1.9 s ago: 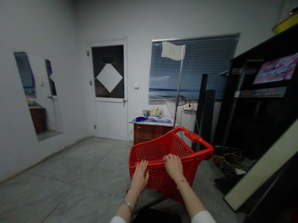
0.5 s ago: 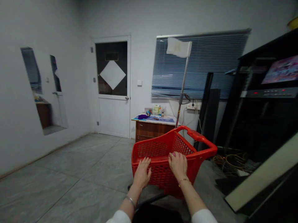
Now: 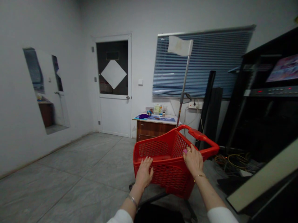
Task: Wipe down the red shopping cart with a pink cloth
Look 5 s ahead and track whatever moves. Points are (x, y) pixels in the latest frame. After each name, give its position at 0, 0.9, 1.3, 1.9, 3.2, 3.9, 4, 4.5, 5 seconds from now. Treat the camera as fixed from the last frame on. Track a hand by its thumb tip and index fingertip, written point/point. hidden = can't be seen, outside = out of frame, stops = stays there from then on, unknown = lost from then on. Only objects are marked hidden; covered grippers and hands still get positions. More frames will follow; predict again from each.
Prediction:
red shopping cart: (171, 159) (171, 159) (171, 159) (171, 159) (175, 163) stops
pink cloth: (185, 152) (185, 151) (181, 152) (179, 155) (170, 160) (180, 159) (170, 160) (192, 156) (173, 159)
right hand: (186, 152)/(187, 148) (181, 152)/(184, 150) (178, 153)/(180, 151) (179, 155)/(180, 152) (169, 159)/(170, 158) (179, 158)/(181, 156) (172, 159)/(173, 157) (191, 156)/(193, 153) (174, 159)/(175, 155)

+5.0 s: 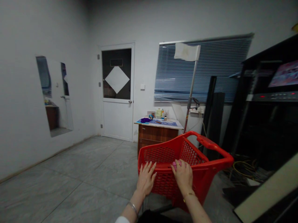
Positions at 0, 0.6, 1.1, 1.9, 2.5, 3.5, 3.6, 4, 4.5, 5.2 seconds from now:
pink cloth: (176, 164) (188, 162) (172, 164) (170, 164) (179, 163) (170, 165) (169, 165) (170, 165) (178, 164) (174, 168)
left hand: (154, 173)/(156, 163) (154, 174)/(155, 163) (154, 173)/(155, 164) (154, 174)/(155, 164) (157, 176)/(157, 164) (156, 178)/(156, 163) (155, 177)/(155, 164) (154, 172)/(154, 162) (163, 180)/(161, 169) (158, 170)/(157, 166)
right hand: (176, 164)/(177, 161) (187, 162)/(189, 160) (173, 163)/(173, 162) (169, 164)/(169, 161) (178, 163)/(179, 161) (171, 164)/(171, 162) (169, 165)/(168, 162) (169, 165)/(169, 162) (178, 164)/(177, 162) (173, 167)/(172, 165)

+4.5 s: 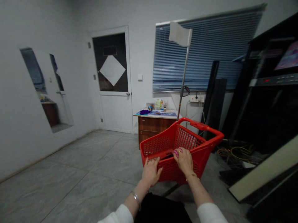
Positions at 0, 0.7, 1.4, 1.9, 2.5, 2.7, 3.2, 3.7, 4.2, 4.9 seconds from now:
red shopping cart: (176, 152) (176, 151) (175, 154) (176, 155) (171, 150) (169, 150) (164, 149) (162, 149) stops
pink cloth: (176, 152) (172, 156) (189, 156) (190, 161) (188, 166) (189, 165) (176, 166) (178, 165) (182, 163) (175, 164)
left hand: (162, 167)/(160, 157) (157, 158)/(156, 155) (168, 173)/(167, 161) (172, 175)/(168, 162) (177, 172)/(169, 160) (177, 171)/(170, 160) (167, 164)/(167, 156) (166, 164)/(166, 155) stops
right hand: (176, 152)/(176, 150) (171, 155)/(170, 153) (187, 155)/(186, 153) (189, 160)/(188, 159) (188, 167)/(187, 165) (189, 167)/(187, 164) (178, 165)/(177, 163) (179, 164)/(179, 162) (181, 164)/(180, 161) (176, 165)/(176, 161)

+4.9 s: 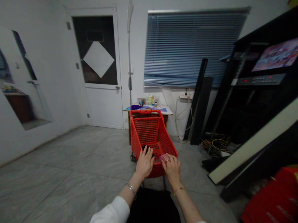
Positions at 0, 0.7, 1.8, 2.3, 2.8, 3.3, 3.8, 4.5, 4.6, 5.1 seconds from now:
red shopping cart: (151, 144) (150, 144) (150, 143) (150, 144) (150, 143) (153, 147) (152, 150) stops
pink cloth: (163, 158) (164, 158) (159, 159) (161, 161) (166, 163) (178, 164) (183, 160) (185, 158) (180, 157) (167, 155)
left hand: (154, 157)/(154, 149) (153, 157)/(153, 149) (154, 157)/(153, 149) (157, 158)/(155, 149) (166, 164)/(163, 151) (155, 153)/(155, 146) (165, 157)/(161, 149) (149, 149)/(148, 142) stops
right hand: (164, 159)/(164, 155) (165, 158)/(165, 154) (159, 160)/(160, 156) (160, 161)/(160, 156) (165, 166)/(164, 160) (176, 165)/(176, 160) (182, 160)/(183, 160) (184, 158)/(185, 157) (178, 156)/(178, 155) (166, 157)/(164, 152)

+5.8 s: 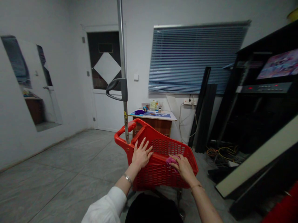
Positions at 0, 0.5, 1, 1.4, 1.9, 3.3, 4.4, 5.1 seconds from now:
pink cloth: (171, 160) (166, 161) (164, 158) (168, 161) (177, 161) (176, 161) (164, 158) (187, 162)
right hand: (171, 162)/(170, 155) (167, 162)/(165, 153) (162, 158)/(163, 152) (166, 160)/(168, 154) (174, 160)/(174, 155) (175, 161)/(175, 156) (165, 159)/(165, 153) (186, 165)/(186, 160)

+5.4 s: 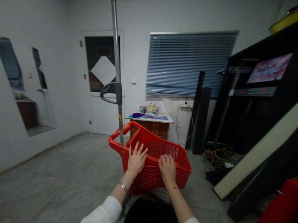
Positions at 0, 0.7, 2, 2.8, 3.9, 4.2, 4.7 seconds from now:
pink cloth: (162, 160) (181, 164) (159, 159) (161, 160) (161, 161) (183, 166) (157, 159)
right hand: (162, 161)/(162, 157) (179, 164)/(179, 161) (157, 160)/(156, 155) (159, 160)/(159, 156) (160, 161)/(159, 156) (182, 167)/(180, 162) (156, 159)/(155, 154)

